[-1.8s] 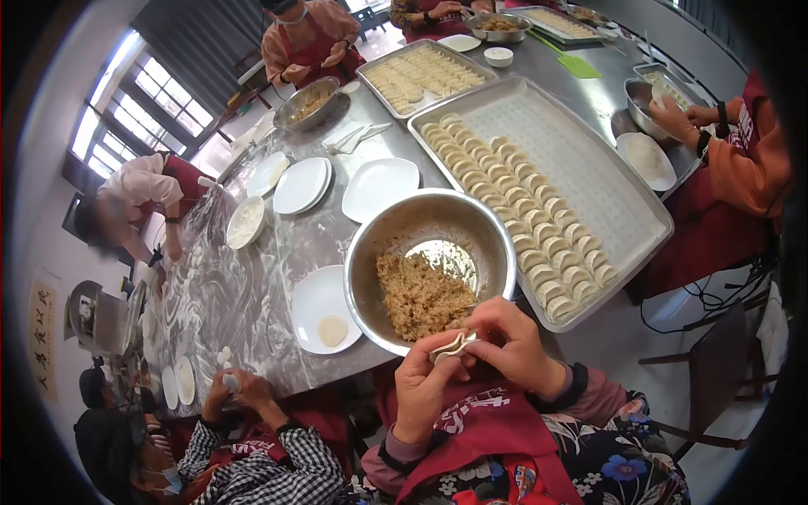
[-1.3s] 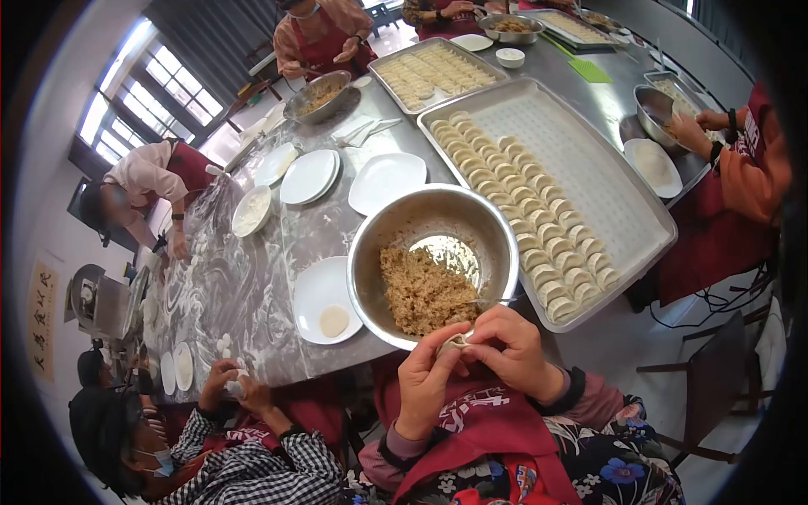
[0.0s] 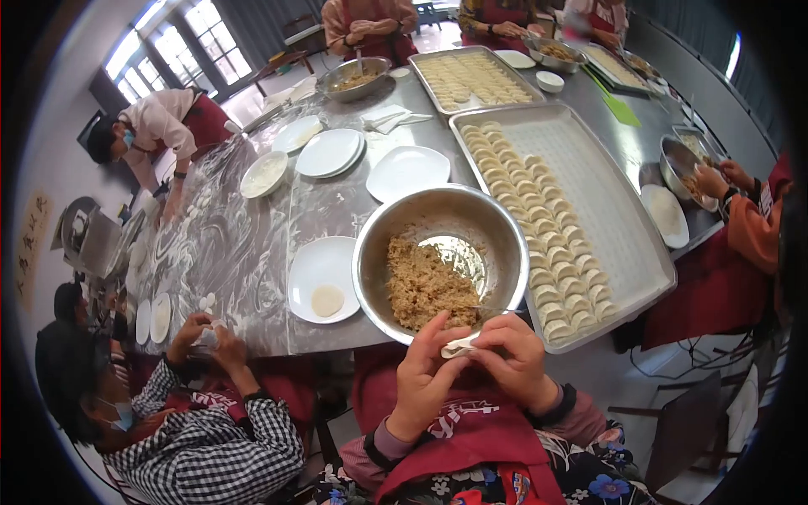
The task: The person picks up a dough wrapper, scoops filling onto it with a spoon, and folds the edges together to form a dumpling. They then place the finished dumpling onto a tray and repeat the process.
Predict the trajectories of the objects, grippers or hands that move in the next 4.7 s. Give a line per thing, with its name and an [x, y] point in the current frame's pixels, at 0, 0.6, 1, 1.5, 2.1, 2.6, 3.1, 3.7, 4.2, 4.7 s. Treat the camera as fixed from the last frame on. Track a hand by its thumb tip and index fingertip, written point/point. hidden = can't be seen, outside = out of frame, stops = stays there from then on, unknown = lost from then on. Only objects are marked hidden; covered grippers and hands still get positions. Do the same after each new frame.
left hand: [462, 358]/[444, 313] [454, 353]/[456, 326] [444, 350]/[444, 321] [450, 354]/[454, 328] [450, 353]/[453, 325] [457, 357]/[449, 319] [454, 360]/[450, 326] [462, 359]/[454, 321] [469, 360]/[467, 336] [472, 365]/[466, 334]
right hand: [477, 349]/[479, 339] [461, 348]/[466, 338] [461, 348]/[463, 339] [457, 348]/[462, 340] [457, 350]/[462, 342] [457, 347]/[458, 338] [456, 352]/[459, 334] [458, 354]/[449, 339] [462, 357]/[453, 338] [468, 356]/[463, 344]

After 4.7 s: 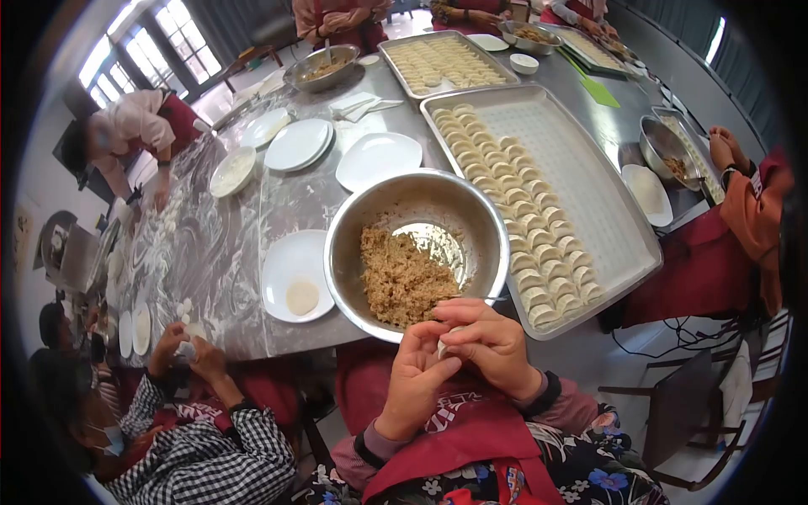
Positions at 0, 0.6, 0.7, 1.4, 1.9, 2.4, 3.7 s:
crescent dumpling: [443, 348] [470, 337] [466, 342] [451, 345] [443, 365] hidden [474, 343]
left hand: [456, 360]/[448, 327] [446, 349]/[462, 316] [445, 347]/[464, 315] [418, 340]/[453, 317] [422, 336]/[466, 327] [434, 340]/[471, 337] [430, 331]/[479, 311]
right hand: [450, 351]/[444, 339] [479, 332]/[476, 311] [480, 335]/[476, 315] [457, 344]/[449, 324] [454, 358]/[445, 352] [450, 375]/[447, 366] [482, 345]/[477, 317]

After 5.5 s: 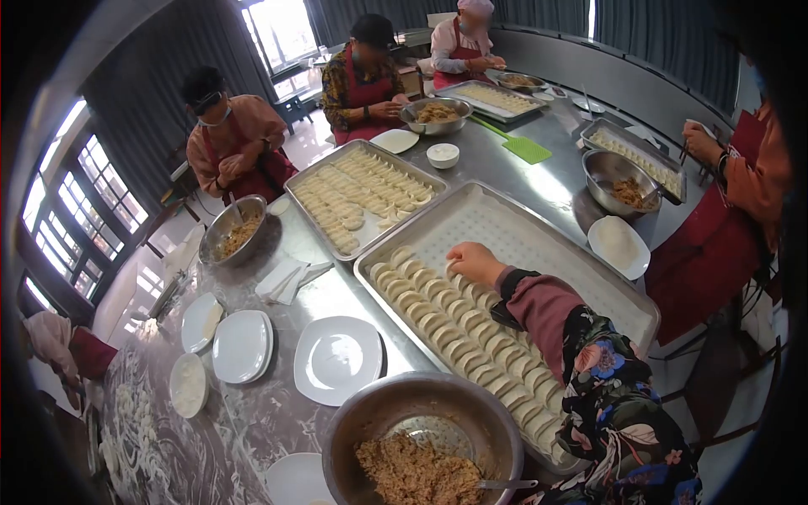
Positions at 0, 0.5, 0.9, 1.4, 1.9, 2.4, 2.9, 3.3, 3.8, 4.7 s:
flat metal filling spoon: [508, 484] [508, 484] [508, 484] [508, 484] [508, 484] [508, 484] [484, 501] [488, 495] [485, 498] [475, 491]

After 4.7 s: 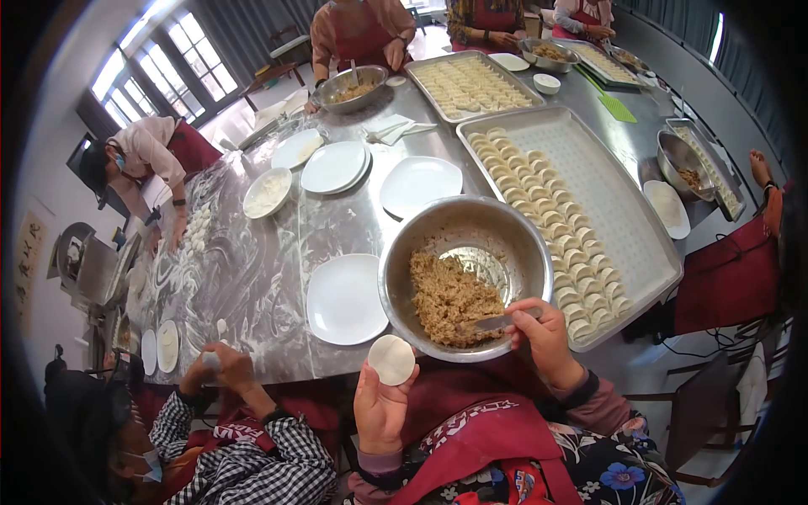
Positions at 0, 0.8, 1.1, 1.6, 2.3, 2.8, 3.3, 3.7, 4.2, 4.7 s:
round dough wrapper: [391, 360] [442, 321] [444, 325] [395, 333] [487, 339] [494, 348] [486, 360] [484, 355] [493, 349] [497, 353]
flat metal filling spoon: [501, 321] [476, 348] [478, 328] [521, 313] [521, 337] [539, 319] stops
left hand: [366, 365]/[381, 343] [394, 328]/[435, 300] [394, 332]/[432, 302] [350, 344]/[383, 315] [447, 338]/[485, 319] [485, 353]/[507, 332] [500, 367]/[497, 340] [495, 366]/[486, 332] [504, 360]/[493, 330] [506, 361]/[499, 337]
right hand: [515, 317]/[507, 314] [511, 380]/[499, 370] [534, 328]/[522, 322] [560, 320]/[552, 312] [531, 358]/[528, 340] [513, 364]/[522, 362] [509, 354]/[515, 347] [520, 352]/[520, 340] stops

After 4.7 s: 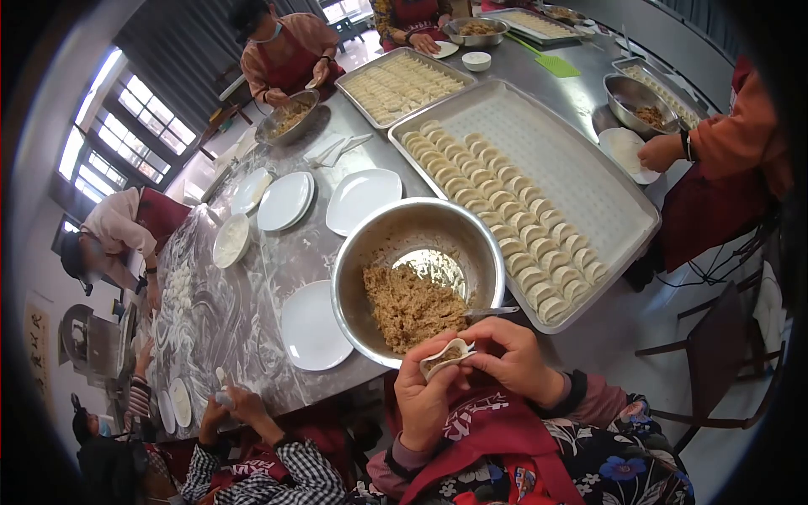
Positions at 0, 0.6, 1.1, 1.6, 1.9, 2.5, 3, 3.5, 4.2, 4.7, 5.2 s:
round dough wrapper: [446, 357] [451, 360] [455, 365] [452, 357] [463, 360] stops
left hand: [452, 366]/[440, 343] [452, 366]/[450, 342] [464, 372]/[461, 345] [452, 367]/[445, 338] [467, 371]/[463, 347] [462, 365]/[456, 337] [454, 360]/[442, 331] [468, 367]/[466, 338] [460, 363]/[456, 337] stops

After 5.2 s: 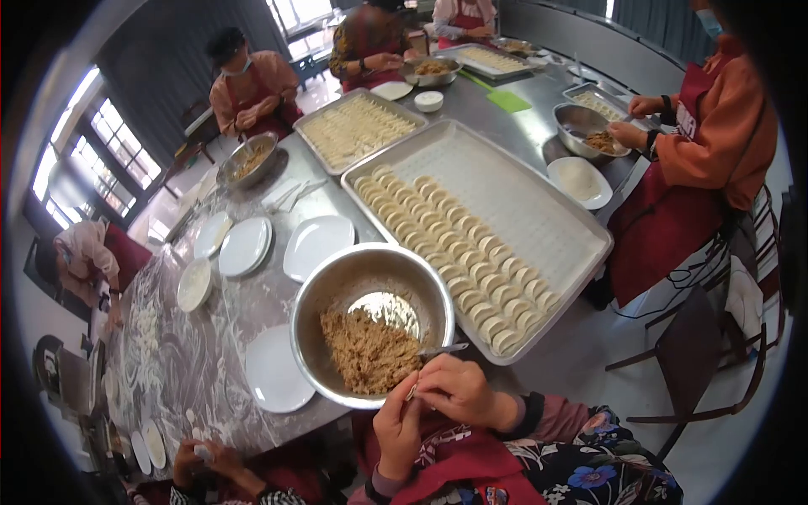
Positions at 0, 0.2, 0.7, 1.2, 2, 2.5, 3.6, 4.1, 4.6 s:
round dough wrapper: [413, 393] [417, 392] [409, 393] [415, 404] [426, 398] [423, 401] [446, 395] [433, 403] hidden
left hand: [417, 398]/[411, 375] [418, 402]/[413, 376] [416, 404]/[400, 372] [417, 406]/[389, 371] [428, 405]/[418, 388] [434, 411]/[416, 383] [405, 397]/[439, 370] [402, 391]/[444, 369] [409, 383]/[448, 374]
right hand: [419, 394]/[423, 386] [419, 396]/[417, 381] [411, 395]/[410, 388] [411, 408]/[394, 391] [425, 408]/[414, 401] [431, 398]/[422, 390] [449, 393]/[440, 376] [442, 394]/[428, 385] [440, 409]/[432, 403]

